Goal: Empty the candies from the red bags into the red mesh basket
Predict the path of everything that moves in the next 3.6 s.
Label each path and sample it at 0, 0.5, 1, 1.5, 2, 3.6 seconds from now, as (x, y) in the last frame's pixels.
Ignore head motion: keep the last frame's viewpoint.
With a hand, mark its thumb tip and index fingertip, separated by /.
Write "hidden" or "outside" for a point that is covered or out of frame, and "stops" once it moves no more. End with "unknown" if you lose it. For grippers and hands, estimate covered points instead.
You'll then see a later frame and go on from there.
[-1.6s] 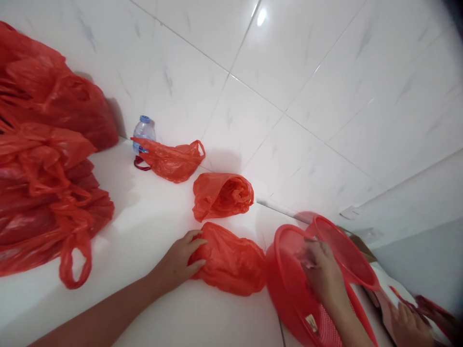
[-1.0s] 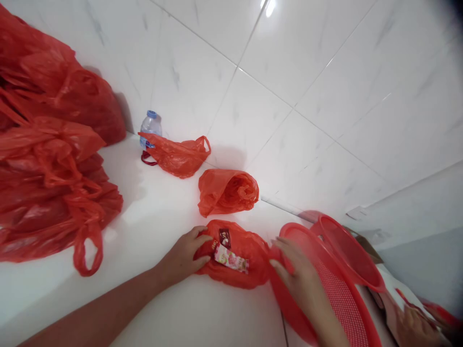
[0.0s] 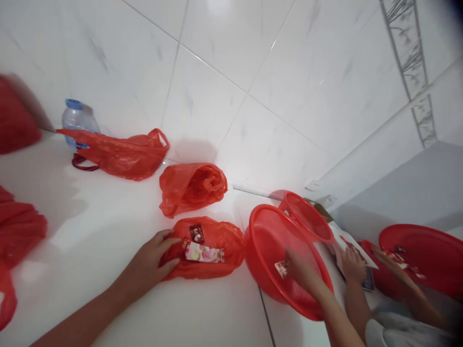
red plastic bag: (204, 249) (204, 250) (204, 249) (206, 251) (219, 246) (194, 287)
small cream wrapped candy: hidden (228, 239) (209, 243) (210, 252) hidden hidden
left hand: (176, 257)/(181, 240) (175, 259)/(182, 241) (171, 257)/(180, 240) (171, 232)/(165, 239) (160, 203)/(167, 183) (170, 276)/(178, 261)

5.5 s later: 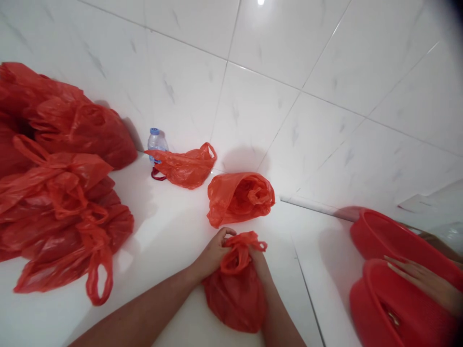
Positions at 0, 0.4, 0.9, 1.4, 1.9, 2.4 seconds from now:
red plastic bag: (236, 289) (233, 289) (232, 289) (227, 283) (230, 284) (232, 279)
left hand: (241, 249)/(237, 237) (235, 242)/(241, 232) (228, 231)/(233, 230) (230, 237)/(235, 236) (232, 240)/(232, 244) (230, 237)/(229, 243)

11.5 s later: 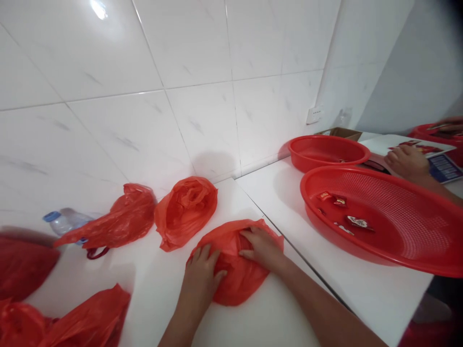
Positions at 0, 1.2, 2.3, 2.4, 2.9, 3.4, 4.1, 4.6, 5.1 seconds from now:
red plastic bag: (235, 260) (228, 257) (230, 256) (230, 256) (232, 257) (236, 259) (231, 260) (233, 262) (211, 288)
handful of assorted wrapped candies: (345, 215) (345, 215) (323, 225) (319, 216) (304, 215) (279, 231) (232, 262) (238, 260) hidden
left hand: (219, 268)/(221, 252) (202, 256)/(189, 248) (204, 257)/(195, 248) (204, 257)/(195, 248) (204, 258)/(197, 249) (203, 259)/(197, 251) (200, 261)/(193, 250) (199, 272)/(180, 259) (106, 283)/(74, 264)
right hand: (240, 254)/(239, 238) (353, 251)/(348, 240) (325, 226)/(326, 219) (323, 225)/(322, 214) (306, 221)/(301, 215) unknown

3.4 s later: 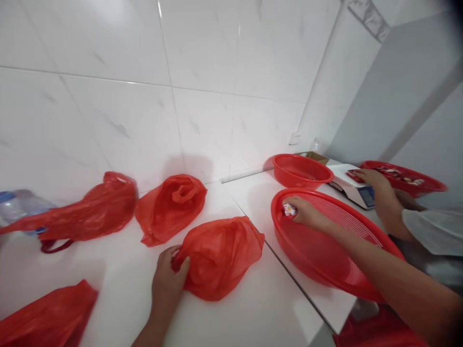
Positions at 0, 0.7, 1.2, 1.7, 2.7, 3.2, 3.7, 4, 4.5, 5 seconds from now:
red plastic bag: (219, 256) (214, 257) (216, 258) (211, 265) (202, 258) (195, 271) (203, 270) (201, 273) (202, 277) (205, 279)
handful of assorted wrapped candies: (260, 234) (216, 259) (221, 257) hidden hidden hidden hidden hidden hidden hidden
left hand: (187, 255)/(180, 247) (183, 257)/(176, 246) (182, 267)/(162, 255) (112, 256)/(78, 236) (155, 303)/(134, 269) (165, 265)/(168, 254) (179, 245)/(192, 241) (180, 248)/(191, 244) (178, 248)/(181, 251) unknown

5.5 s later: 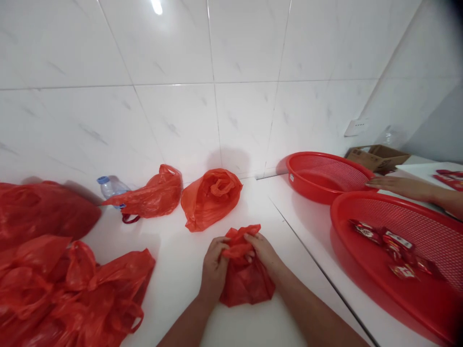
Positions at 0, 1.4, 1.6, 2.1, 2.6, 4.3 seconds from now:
red plastic bag: (245, 272) (249, 273) (252, 274) (266, 273) (147, 278) hidden
left hand: (229, 251)/(234, 252) (233, 269)/(242, 265) (270, 324)/(279, 334) (266, 299)/(259, 258) (138, 293)/(127, 269) unknown
right hand: (242, 234)/(244, 242) (257, 229)/(251, 226) (260, 229)/(255, 227) (260, 226)/(256, 224) (258, 229)/(256, 227) (256, 225)/(253, 230)

